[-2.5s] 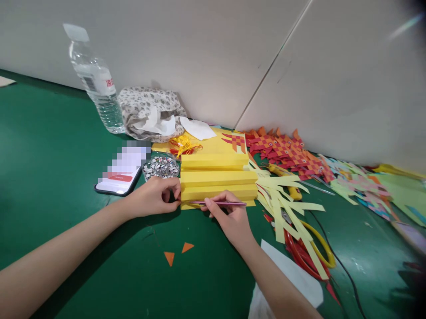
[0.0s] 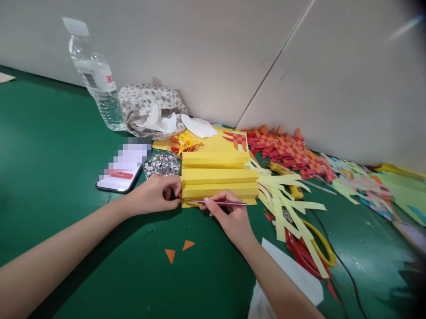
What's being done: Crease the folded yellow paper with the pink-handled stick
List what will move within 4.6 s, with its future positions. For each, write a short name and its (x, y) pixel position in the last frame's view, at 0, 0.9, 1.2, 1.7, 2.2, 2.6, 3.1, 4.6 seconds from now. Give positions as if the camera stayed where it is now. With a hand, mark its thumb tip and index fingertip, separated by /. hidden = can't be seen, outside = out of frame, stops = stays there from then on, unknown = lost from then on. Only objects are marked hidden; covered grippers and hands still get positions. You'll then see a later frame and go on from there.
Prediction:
pink-handled stick: (220, 203) (219, 204) (221, 204) (219, 205) (221, 205) (220, 208) (222, 207) (238, 199)
right hand: (205, 199)/(210, 205) (204, 201)/(209, 206) (207, 199)/(211, 205) (204, 202)/(209, 207) (206, 202)/(210, 207) (205, 204)/(210, 209) (206, 202)/(210, 209) (225, 193)/(231, 202)

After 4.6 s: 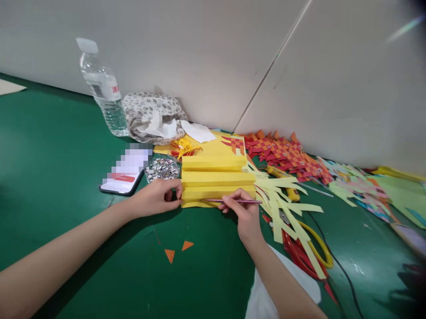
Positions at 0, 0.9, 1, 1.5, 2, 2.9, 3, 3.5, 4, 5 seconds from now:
pink-handled stick: (235, 201) (233, 201) (234, 199) (235, 198) (237, 199) (235, 198) (241, 197) (246, 197) (255, 196) (252, 195)
left hand: (180, 203)/(177, 200) (184, 200)/(171, 190) (184, 198)/(170, 191) (183, 198)/(172, 195) stops
right hand: (223, 195)/(228, 204) (223, 195)/(227, 202) (224, 194)/(228, 201) (224, 193)/(227, 200) (226, 192)/(231, 200) (225, 193)/(229, 200) (229, 192)/(234, 201) (236, 191)/(240, 199) (246, 190)/(252, 198) (242, 191)/(246, 197)

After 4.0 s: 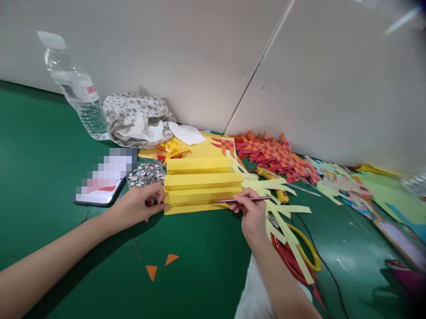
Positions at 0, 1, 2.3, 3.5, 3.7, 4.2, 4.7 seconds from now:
pink-handled stick: (242, 200) (239, 200) (241, 199) (254, 198) (246, 204) stops
left hand: (169, 205)/(157, 202) (168, 205)/(156, 203) (168, 206)/(156, 204) (215, 242)/(217, 221) (214, 237)/(218, 219) (212, 235)/(218, 221) (211, 235)/(217, 221)

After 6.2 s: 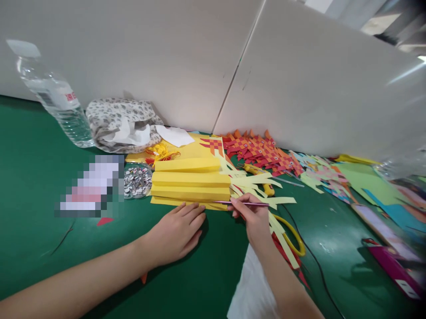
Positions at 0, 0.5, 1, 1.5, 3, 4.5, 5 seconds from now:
pink-handled stick: (243, 204) (233, 203) (235, 203) (239, 204) (240, 202) (248, 202) (255, 201)
right hand: (230, 198)/(234, 204) (223, 199)/(227, 204) (224, 198)/(228, 204) (228, 198)/(232, 204) (229, 197)/(233, 203) (237, 196)/(242, 203) (245, 196)/(250, 203)

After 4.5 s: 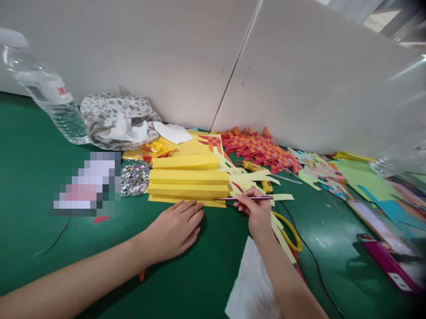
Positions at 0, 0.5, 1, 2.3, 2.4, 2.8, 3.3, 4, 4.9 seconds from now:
pink-handled stick: (247, 198) (254, 198) (260, 198) (239, 198) (243, 197) (248, 198) (256, 197) (250, 198) (253, 198)
right hand: (236, 193)/(241, 200) (243, 193)/(248, 200) (251, 193)/(255, 200) (228, 193)/(233, 200) (231, 193)/(237, 199) (237, 192)/(242, 200) (246, 193)/(251, 199) (236, 193)/(241, 199) (242, 193)/(247, 200)

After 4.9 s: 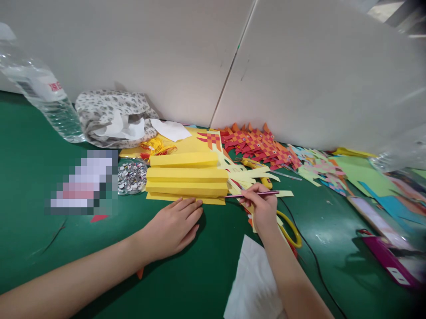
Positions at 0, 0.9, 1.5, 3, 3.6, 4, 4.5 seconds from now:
pink-handled stick: (252, 195) (234, 196) (240, 196) (251, 191) (249, 198) (249, 191) (246, 199)
accordion-folded yellow paper: (186, 176) (186, 176) (190, 175) (199, 172) (193, 178) (164, 94) (193, 177)
narrow yellow paper strip: hidden hidden (186, 199) (174, 183) (178, 183) (182, 184) (182, 184)
left hand: (197, 226)/(204, 213) (197, 226)/(204, 214) (197, 225)/(204, 214) (196, 219)/(200, 202) (174, 184)/(168, 193) (157, 148)/(156, 157) (188, 189)/(191, 193)
right hand: (241, 189)/(246, 197) (222, 192)/(228, 198) (228, 190)/(234, 197) (235, 185)/(246, 191) (226, 201)/(240, 197) (226, 194)/(241, 193) (226, 206)/(236, 198)

